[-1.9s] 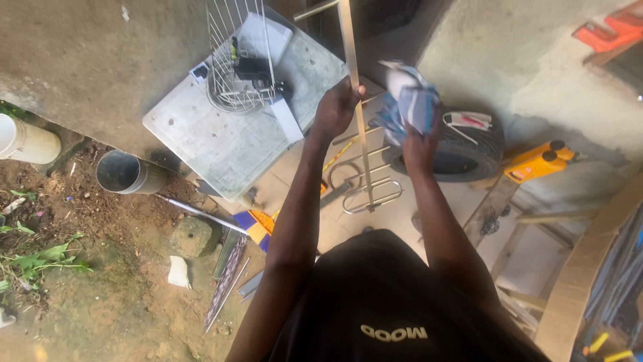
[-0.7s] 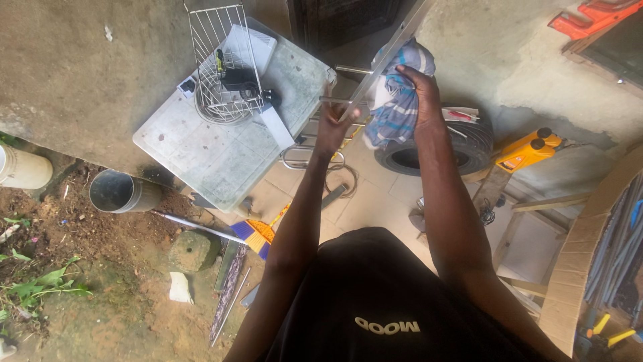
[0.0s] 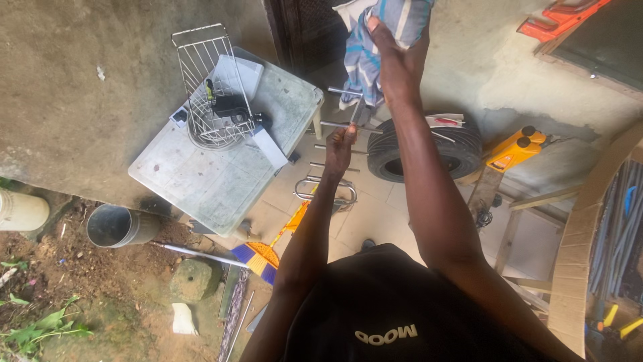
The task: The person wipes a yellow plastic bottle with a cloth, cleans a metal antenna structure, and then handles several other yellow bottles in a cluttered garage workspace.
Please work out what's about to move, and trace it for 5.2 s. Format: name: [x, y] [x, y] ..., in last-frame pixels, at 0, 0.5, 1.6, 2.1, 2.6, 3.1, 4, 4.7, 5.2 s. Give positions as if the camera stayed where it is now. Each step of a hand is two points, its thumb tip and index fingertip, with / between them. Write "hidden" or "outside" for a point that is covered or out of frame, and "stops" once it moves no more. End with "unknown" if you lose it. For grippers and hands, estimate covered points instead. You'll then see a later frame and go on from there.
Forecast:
silver metal antenna: [359, 114] [365, 113] [352, 109] [362, 116] [346, 118] [366, 124] [356, 105] [365, 109] [376, 100]
blue and gray plaid cloth: [374, 45] [388, 75] [404, 88] [373, 90] [471, 50] [432, 77] [369, 119] [386, 71] [485, 102]
left hand: [354, 126]/[353, 139] [359, 126]/[359, 141] [350, 122]/[356, 130] [360, 119]/[364, 131] [345, 131]/[348, 144] [360, 137]/[362, 146] [351, 115]/[362, 116] [371, 112]/[378, 116] [374, 104]/[384, 111]
right hand: [376, 27]/[400, 1] [388, 77]/[408, 58] [407, 84]/[444, 53] [376, 92]/[376, 80] [497, 32]/[522, 23] unknown

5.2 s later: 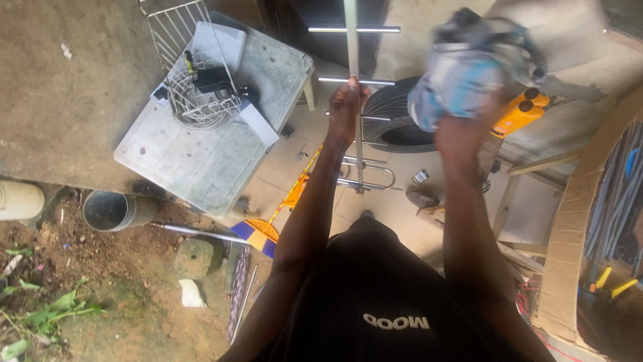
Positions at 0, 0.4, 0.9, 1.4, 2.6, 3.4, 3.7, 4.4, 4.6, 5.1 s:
silver metal antenna: [355, 80] [379, 82] [409, 65] [427, 75] [433, 92] [434, 77] [435, 82] [432, 79] [429, 81] [438, 92]
blue and gray plaid cloth: [467, 75] [408, 100] [429, 80] [442, 99] [430, 124] [428, 133] [472, 119] [441, 120] [436, 114] [480, 109]
left hand: [353, 85]/[364, 92] [376, 59]/[387, 60] [405, 45]/[415, 42] [424, 56]/[432, 61] [433, 88]/[440, 89] [436, 50]/[445, 59] [440, 63]/[449, 69] [434, 50]/[440, 79] [437, 53]/[437, 78] [442, 87]/[446, 99]
right hand: [441, 92]/[465, 73] [401, 113]/[411, 91] [415, 106]/[429, 76] [418, 128]/[427, 110] [412, 137]/[423, 126] [410, 142]/[413, 139] [465, 118]/[478, 109] [440, 126]/[443, 121] [439, 112]/[447, 103] [484, 104]/[500, 98]

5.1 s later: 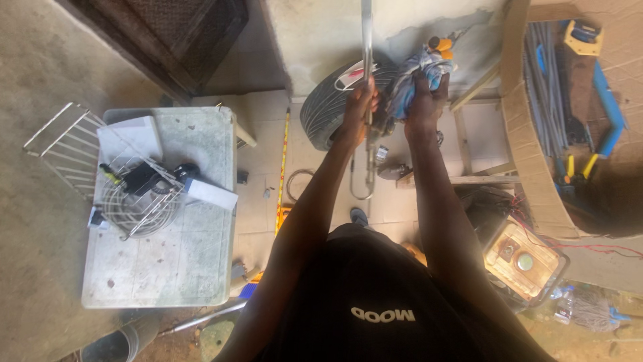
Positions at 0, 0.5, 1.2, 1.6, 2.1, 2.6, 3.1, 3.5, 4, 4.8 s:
silver metal antenna: [369, 85] [385, 89] [370, 93] [376, 86] [416, 92] [385, 80] [396, 82] [407, 88] [423, 88] [398, 73]
blue and gray plaid cloth: [414, 82] [400, 114] [386, 121] [389, 123] [424, 86] [428, 92] [393, 99] [413, 92] [431, 78] [419, 65]
left hand: [371, 80]/[379, 88] [385, 94]/[386, 103] [363, 56]/[376, 75] [370, 54]/[382, 72] [394, 119]/[400, 117] [376, 96]/[385, 89] [367, 94]/[394, 98] [390, 94]/[400, 91] [384, 117]/[389, 112] [380, 111]/[382, 104]
right hand: [415, 77]/[428, 65] [407, 97]/[397, 93] [379, 129]/[382, 115] [375, 134]/[390, 113] [420, 79]/[426, 70] [425, 90]/[441, 80] [391, 100]/[396, 85] [410, 91]/[413, 79] [427, 79]/[434, 64] [415, 71]/[417, 57]

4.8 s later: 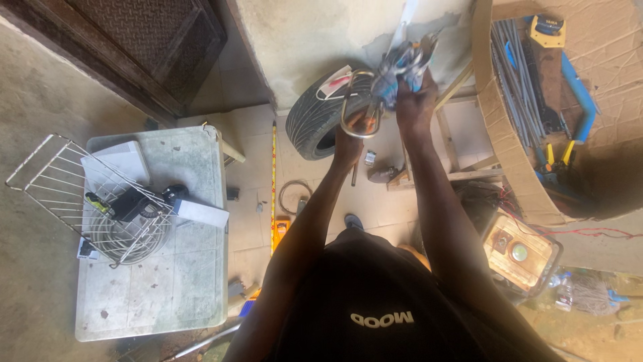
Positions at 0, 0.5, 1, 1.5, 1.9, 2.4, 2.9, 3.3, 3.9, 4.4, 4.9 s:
silver metal antenna: [383, 78] [356, 71] [347, 58] [341, 60] [357, 65] [343, 62] [345, 71] [350, 73] [354, 61] [328, 76] [308, 50]
blue and gray plaid cloth: [402, 70] [382, 87] [356, 98] [370, 125] [356, 115] [428, 105] [344, 104] [359, 107] [356, 99] [353, 122] [405, 139]
left hand: [368, 117]/[370, 110] [368, 107]/[364, 96] [355, 115]/[348, 104] [343, 95]/[341, 80] [354, 98]/[352, 88] [339, 107]/[337, 91] [341, 118]/[341, 102] [346, 122]/[348, 122] [343, 122]/[343, 122] [332, 111]/[335, 112] [319, 81]/[324, 80]
right hand: [398, 77]/[399, 63] [377, 94]/[382, 77] [350, 122]/[356, 116] [370, 129]/[368, 110] [367, 131]/[372, 105] [458, 89]/[440, 79] [357, 127]/[354, 95] [360, 126]/[360, 98] [346, 112]/[352, 101] [355, 149]/[345, 132] [405, 131]/[407, 121]

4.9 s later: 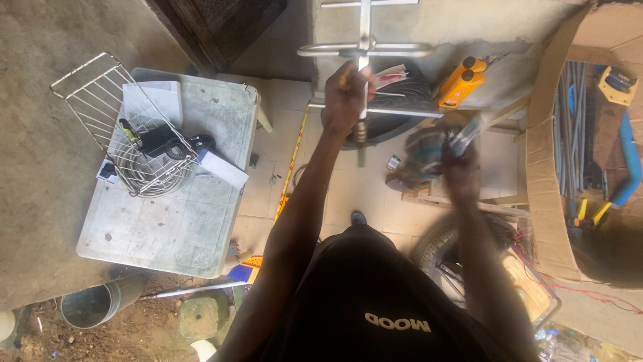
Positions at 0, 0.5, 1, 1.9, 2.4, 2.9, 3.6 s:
silver metal antenna: [365, 40] [358, 40] [341, 45] [335, 30] [358, 42] [363, 56] [314, 54]
blue and gray plaid cloth: [436, 151] [387, 155] [401, 148] [417, 121] [388, 146] [368, 129] [390, 148]
left hand: [368, 74]/[372, 74] [362, 57]/[372, 56] [337, 63]/[359, 61] [324, 53]/[349, 53] [355, 62]/[374, 66] [351, 84]/[371, 75] [314, 80]/[337, 77]
right hand: [438, 143]/[442, 134] [402, 147]/[391, 131] [424, 129]/[418, 124] [431, 125]/[420, 107] [379, 149]/[379, 142] [376, 155]/[370, 131] [410, 132]/[414, 123]

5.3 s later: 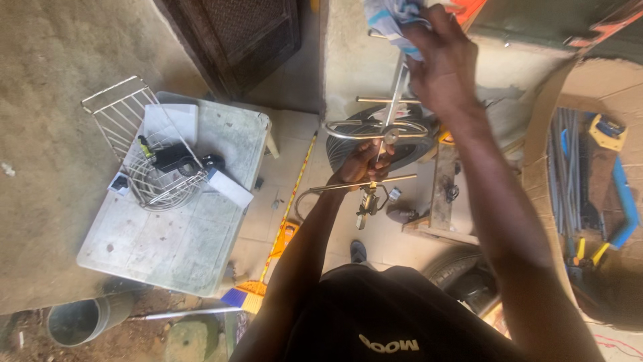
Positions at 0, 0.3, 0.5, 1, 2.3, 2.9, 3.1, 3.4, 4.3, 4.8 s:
silver metal antenna: [393, 103] [426, 107] [417, 104] [388, 102] [379, 110] [388, 104] [384, 106] [378, 97] [382, 85] [386, 102]
blue and gray plaid cloth: [397, 22] [413, 31] [424, 36] [447, 49] [382, 81] [393, 120] [420, 141] [398, 105] [373, 121] [441, 97]
left hand: [373, 140]/[389, 153] [386, 154]/[398, 167] [390, 144]/[405, 156] [370, 139]/[385, 151] [366, 138]/[381, 148] [369, 140]/[385, 154] [368, 141]/[379, 151] [364, 132]/[380, 143] [370, 136]/[377, 139] [365, 143]/[377, 154]

